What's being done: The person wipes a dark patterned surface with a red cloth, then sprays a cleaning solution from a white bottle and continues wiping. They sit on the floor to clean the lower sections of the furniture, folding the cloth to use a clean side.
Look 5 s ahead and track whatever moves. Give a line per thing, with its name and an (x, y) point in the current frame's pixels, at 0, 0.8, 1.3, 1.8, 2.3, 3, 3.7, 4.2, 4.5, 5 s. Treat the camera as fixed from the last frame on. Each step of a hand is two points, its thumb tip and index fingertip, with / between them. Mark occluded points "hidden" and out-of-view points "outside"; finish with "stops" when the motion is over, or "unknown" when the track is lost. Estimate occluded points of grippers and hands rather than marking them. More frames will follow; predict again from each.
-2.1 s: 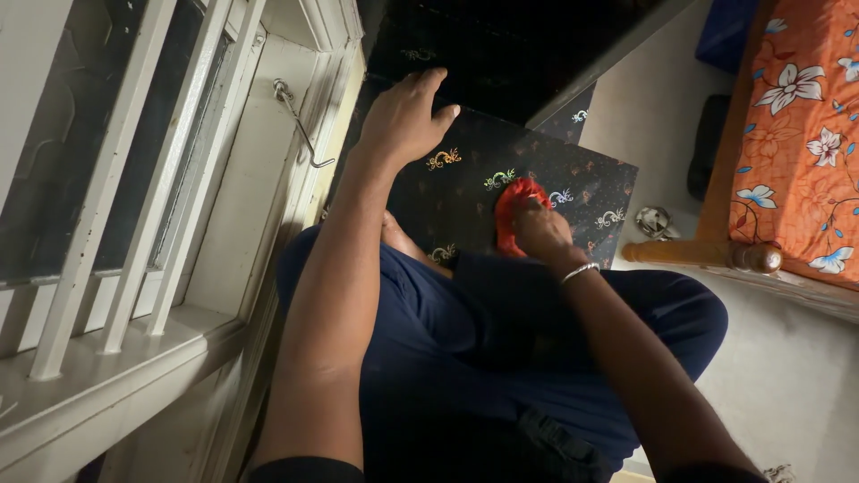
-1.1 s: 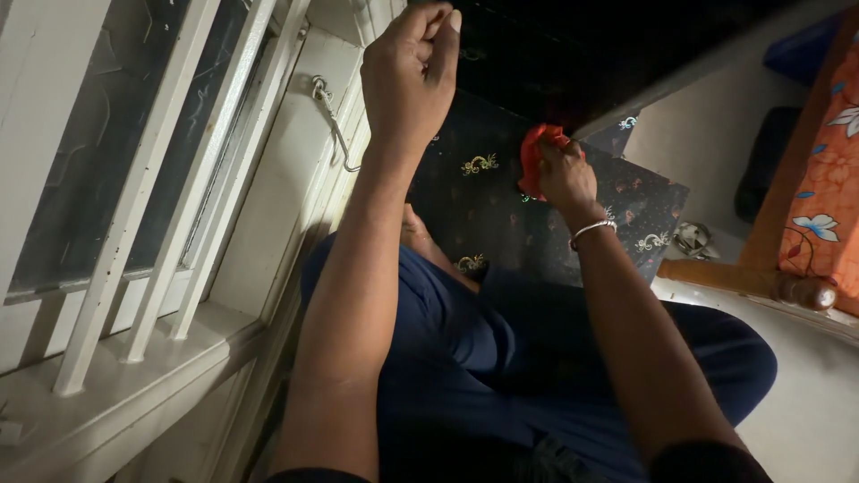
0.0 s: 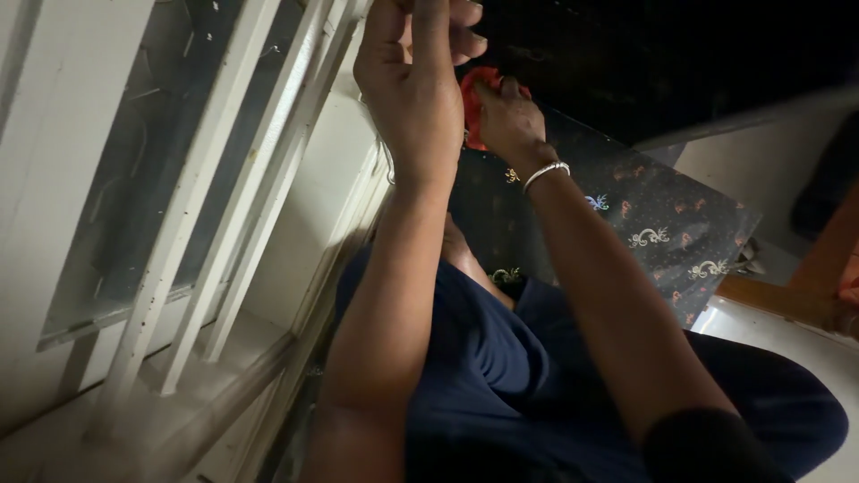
red cloth: (481, 102) (472, 111) (491, 130) (509, 148) (498, 230) (510, 223) (522, 217) (462, 134) (534, 96) outside
left hand: outside/(459, 8) outside/(456, 2) outside outside outside outside (432, 1)/outside (580, 55)/(571, 33) (486, 9)/outside (470, 10)/outside
right hand: (481, 112)/(475, 80) (438, 153)/(448, 125) (419, 210)/(428, 197) (508, 167)/(503, 142) (510, 266)/(487, 238) (407, 195)/(416, 167) (529, 251)/(525, 221) (500, 163)/(499, 137) (544, 132)/(548, 109) outside

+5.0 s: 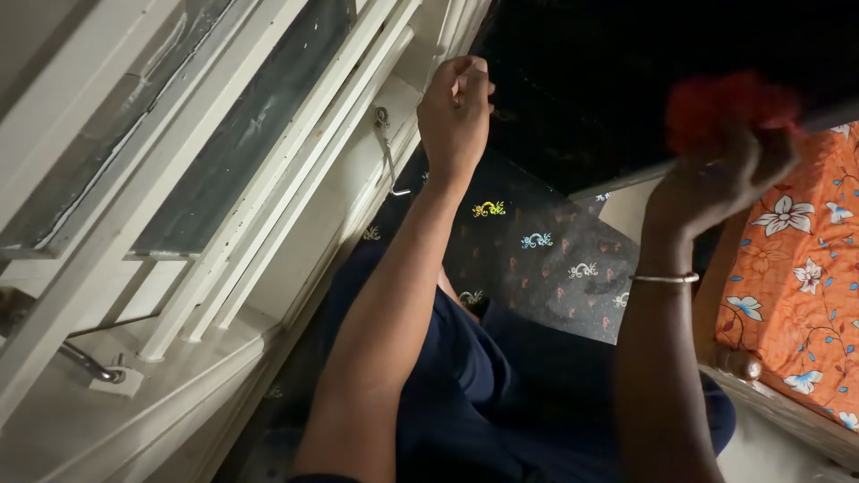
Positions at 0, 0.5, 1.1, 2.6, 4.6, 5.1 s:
red cloth: (729, 113) (596, 149) (547, 177) outside outside outside
left hand: (479, 69)/(484, 65) (485, 67)/(488, 68) (495, 69)/(497, 69) (497, 94)/(494, 94) (499, 86)/(496, 87) (504, 85)/(501, 87)
right hand: (717, 134)/(734, 113) (587, 159)/(586, 145) (554, 197)/(552, 192) outside outside outside

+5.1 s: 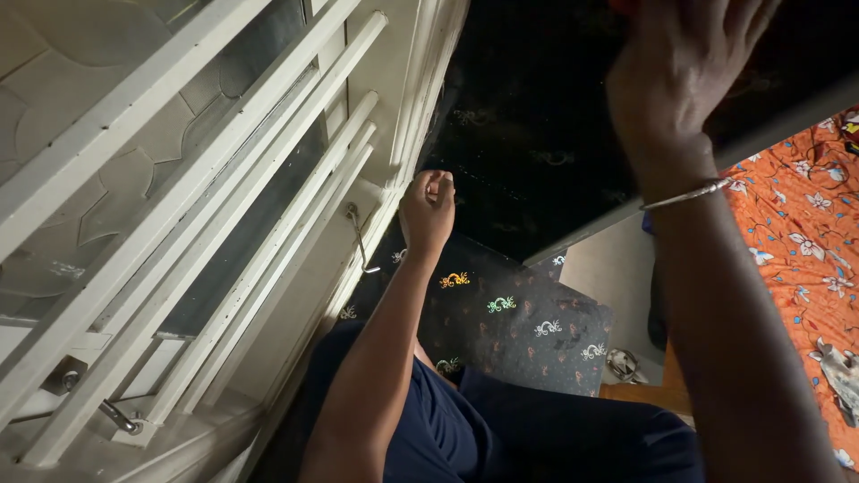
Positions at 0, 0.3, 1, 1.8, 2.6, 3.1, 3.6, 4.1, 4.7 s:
red cloth: (623, 7) (565, 45) (476, 105) (629, 57) (641, 55) (572, 104) (582, 116) (775, 1) (545, 147)
left hand: (448, 177)/(447, 178) (442, 173)/(441, 175) (446, 174)/(445, 174) (455, 179)/(450, 179) (460, 181)/(452, 179) (462, 184)/(453, 181) stops
right hand: (670, 23)/outside (578, 18)/outside (480, 142)/(469, 128) (630, 100)/(625, 87) (652, 102)/(657, 79) (593, 135)/(585, 132) (605, 135)/(598, 122) (774, 54)/(792, 24) (563, 160)/(559, 148)

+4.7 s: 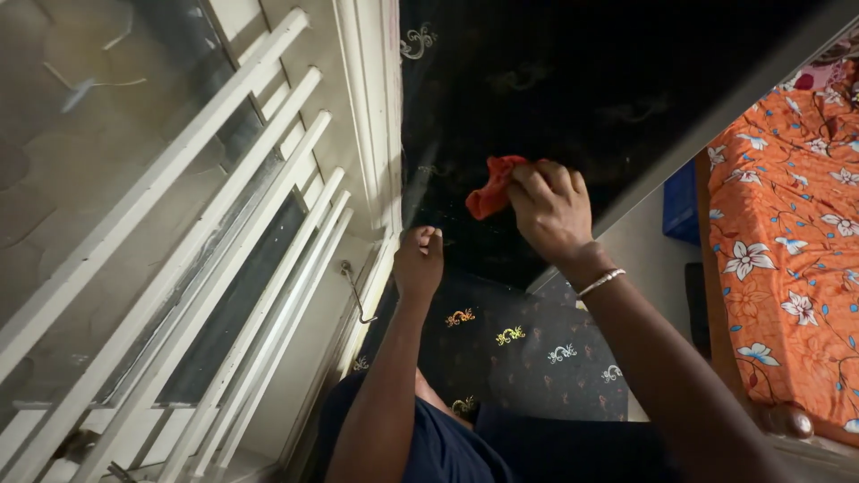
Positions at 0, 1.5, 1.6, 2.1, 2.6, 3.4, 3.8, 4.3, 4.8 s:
red cloth: (497, 185) (583, 85) (580, 89) (510, 170) (537, 191) (596, 156) (615, 157) outside (613, 112)
left hand: (437, 231)/(431, 229) (437, 229)/(433, 228) (438, 230)/(432, 228) (438, 229)/(433, 226) (442, 230)/(438, 227) (445, 243)/(438, 239) stops
right hand: (516, 193)/(509, 184) (601, 110)/(598, 94) (599, 109)/(602, 84) (511, 181)/(520, 165) (547, 187)/(550, 181) (612, 167)/(611, 141) (632, 157)/(635, 135) (763, 10)/outside (619, 133)/(626, 108)

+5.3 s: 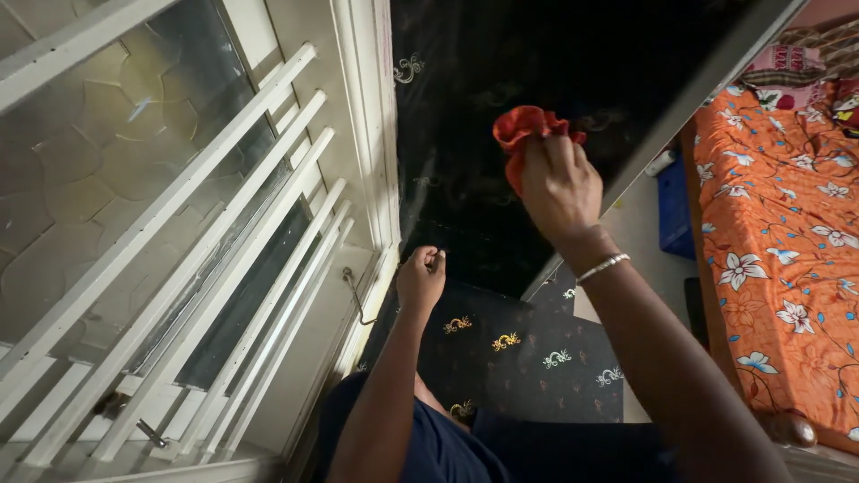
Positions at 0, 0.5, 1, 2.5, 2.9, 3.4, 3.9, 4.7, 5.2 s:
red cloth: (529, 137) (428, 151) (410, 184) (521, 184) (499, 193) (467, 229) (514, 244) (538, 229) (506, 263)
left hand: (442, 254)/(434, 252) (440, 249)/(433, 249) (439, 246)/(433, 242) (458, 266)/(444, 256) stops
right hand: (531, 157)/(530, 136) (441, 171)/(435, 150) (426, 209)/(416, 188) (531, 185)/(530, 175) (503, 205)/(505, 194) (485, 241)/(472, 228) (513, 261)/(520, 242) (531, 237)/(546, 227) (521, 274)/(516, 267)

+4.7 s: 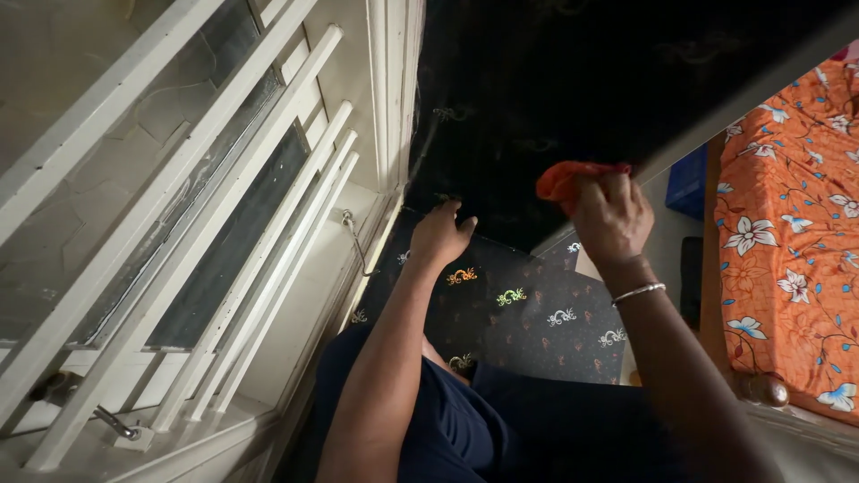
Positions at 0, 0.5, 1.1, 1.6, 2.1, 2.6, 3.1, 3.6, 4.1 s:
red cloth: (573, 182) (524, 217) (506, 230) (496, 243) (515, 220) (532, 179) (487, 208) (495, 234) (507, 250)
right hand: (562, 192)/(584, 181) (540, 230)/(535, 223) (520, 239)/(515, 234) (506, 251)/(501, 245) (528, 227)/(527, 224) (529, 177)/(539, 172) (488, 217)/(489, 214) (495, 245)/(487, 237) (518, 249)/(513, 242)

